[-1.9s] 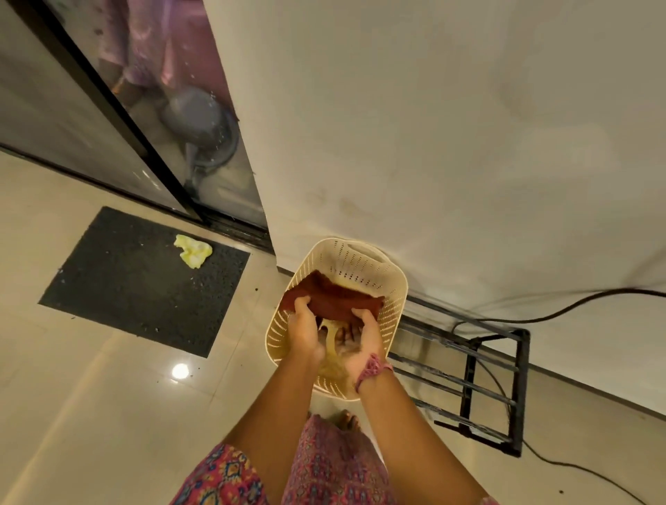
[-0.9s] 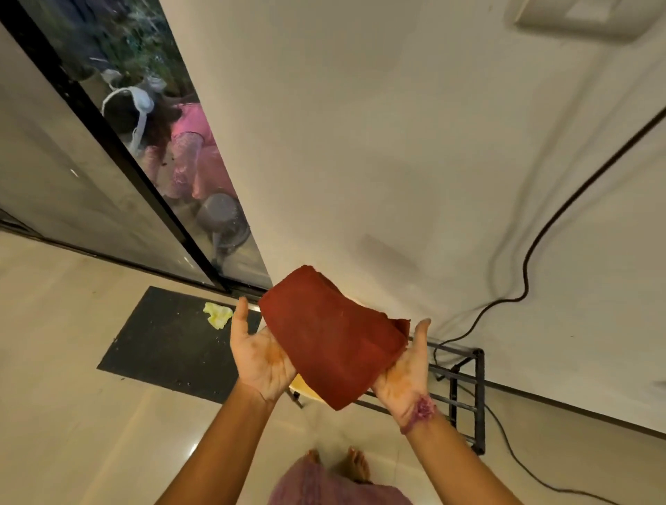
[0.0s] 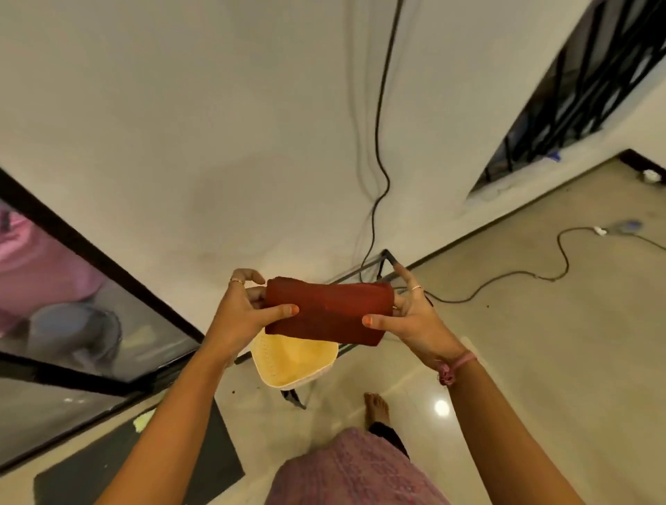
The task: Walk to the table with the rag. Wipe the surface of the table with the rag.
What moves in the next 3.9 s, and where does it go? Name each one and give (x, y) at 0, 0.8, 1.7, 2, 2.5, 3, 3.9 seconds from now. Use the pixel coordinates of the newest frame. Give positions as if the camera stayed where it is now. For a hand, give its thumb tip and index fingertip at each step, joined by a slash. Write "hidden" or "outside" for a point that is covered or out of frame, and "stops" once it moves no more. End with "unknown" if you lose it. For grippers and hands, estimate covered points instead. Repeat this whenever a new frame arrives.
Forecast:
dark red rag: (329, 310) outside hidden hidden hidden hidden hidden
left hand: (297, 309)/(269, 280) outside unknown
right hand: (366, 323)/(390, 267) outside unknown

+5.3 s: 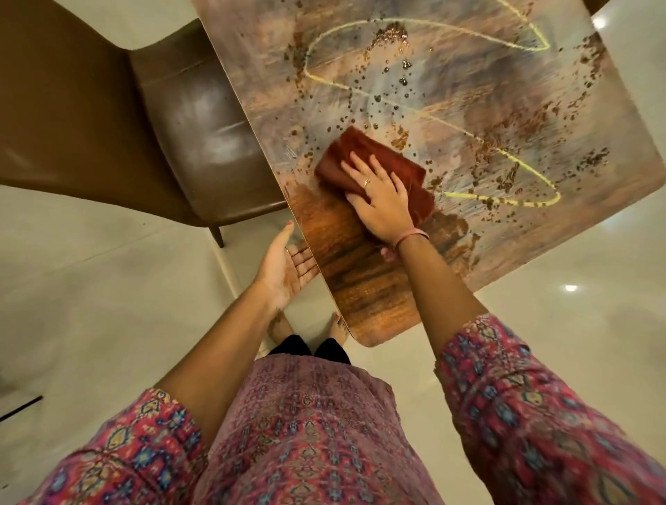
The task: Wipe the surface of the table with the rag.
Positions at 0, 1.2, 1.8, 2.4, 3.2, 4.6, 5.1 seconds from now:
dark red rag: (377, 177) (472, 183) (475, 208) (428, 241) (472, 259) (514, 148) (491, 175)
left hand: (295, 222)/(322, 241) (302, 223)/(308, 233) (298, 221)/(296, 218) (335, 234)/(335, 230) (422, 225)/(425, 224) (459, 238)/(439, 222) (453, 236)/(438, 227)
right hand: (349, 194)/(341, 163) (446, 186)/(454, 161) (444, 204)/(451, 182) (396, 245)/(399, 216) (457, 288)/(445, 262) (491, 150)/(484, 127) (476, 184)/(461, 162)

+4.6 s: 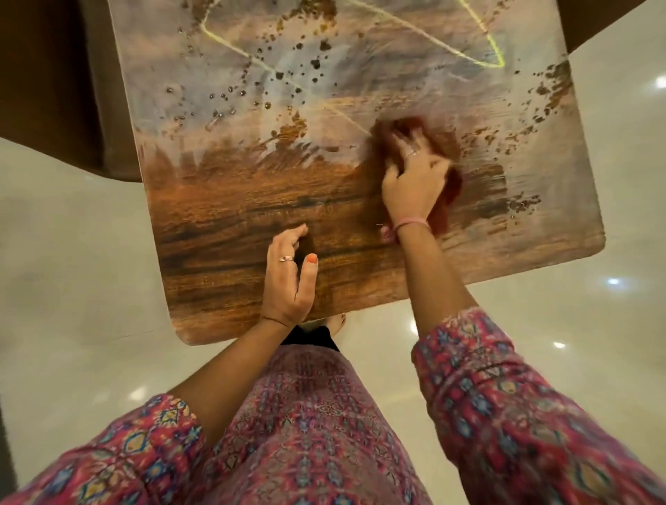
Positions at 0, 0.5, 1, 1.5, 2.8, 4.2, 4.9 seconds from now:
dark red rag: (420, 169) (384, 192) (381, 243) (443, 276) (527, 235) (513, 169) (489, 112)
left hand: (311, 251)/(307, 228) (305, 247)/(305, 234) (307, 247)/(308, 233) (311, 248)/(310, 234) (443, 278)/(425, 241) (444, 208)/(432, 198) (439, 210)/(435, 200)
right hand: (393, 164)/(394, 137) (365, 197)/(356, 170) (363, 251)/(350, 222) (427, 271)/(428, 241) (507, 231)/(507, 200) (497, 164)/(478, 144) (476, 111)/(462, 84)

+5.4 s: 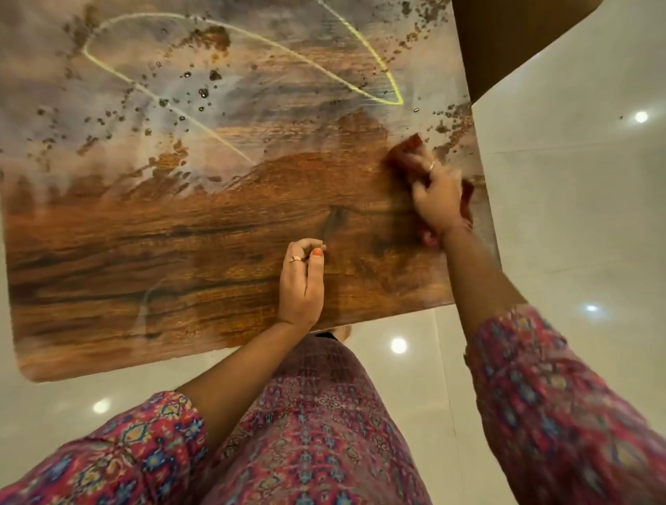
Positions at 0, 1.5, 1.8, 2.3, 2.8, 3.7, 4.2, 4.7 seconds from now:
dark red rag: (432, 185) (428, 292) (455, 276) (496, 243) (480, 188) (456, 80) (448, 120) (460, 184)
left hand: (314, 249)/(322, 246) (324, 253)/(327, 248) (326, 251)/(328, 245) (370, 254)/(367, 240) (443, 209)/(437, 197) (424, 199)/(422, 197) (425, 197)/(422, 196) (414, 194)/(409, 190)
right hand: (418, 181)/(408, 154) (404, 271)/(407, 251) (446, 239)/(454, 229) (484, 216)/(492, 202) (469, 171)/(465, 155) (441, 63)/(435, 50) (429, 103)/(422, 88) (436, 190)/(418, 180)

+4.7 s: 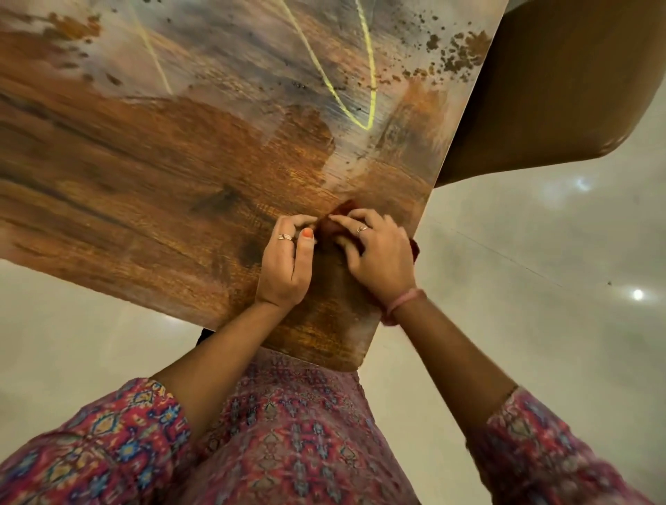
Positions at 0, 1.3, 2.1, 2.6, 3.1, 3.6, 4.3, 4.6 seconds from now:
dark red rag: (369, 245) (383, 102) (368, 211) (377, 193) (367, 202) (434, 183) (446, 114) (381, 176)
right hand: (341, 236)/(333, 216) (364, 61)/(374, 57) (343, 203)/(327, 173) (348, 183)/(333, 159) (330, 207)/(308, 187) (430, 162)/(426, 139) (436, 89)/(432, 63) (358, 156)/(345, 131)

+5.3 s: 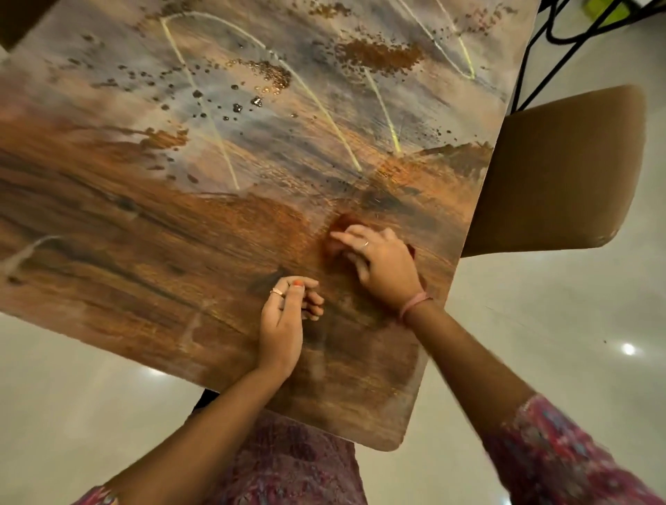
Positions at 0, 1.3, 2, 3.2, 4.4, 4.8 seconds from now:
dark red rag: (366, 250) (353, 244) (359, 337) (317, 207) (114, 167) (263, 186)
left hand: (296, 282)/(316, 286) (137, 220)/(156, 225) (184, 238)/(200, 244) (85, 136)/(99, 139) outside/(11, 55) outside
right hand: (353, 248)/(335, 231) (343, 221)/(345, 200) (341, 323)/(340, 295) (307, 174)/(324, 162) (64, 135)/(104, 128) (266, 147)/(290, 146)

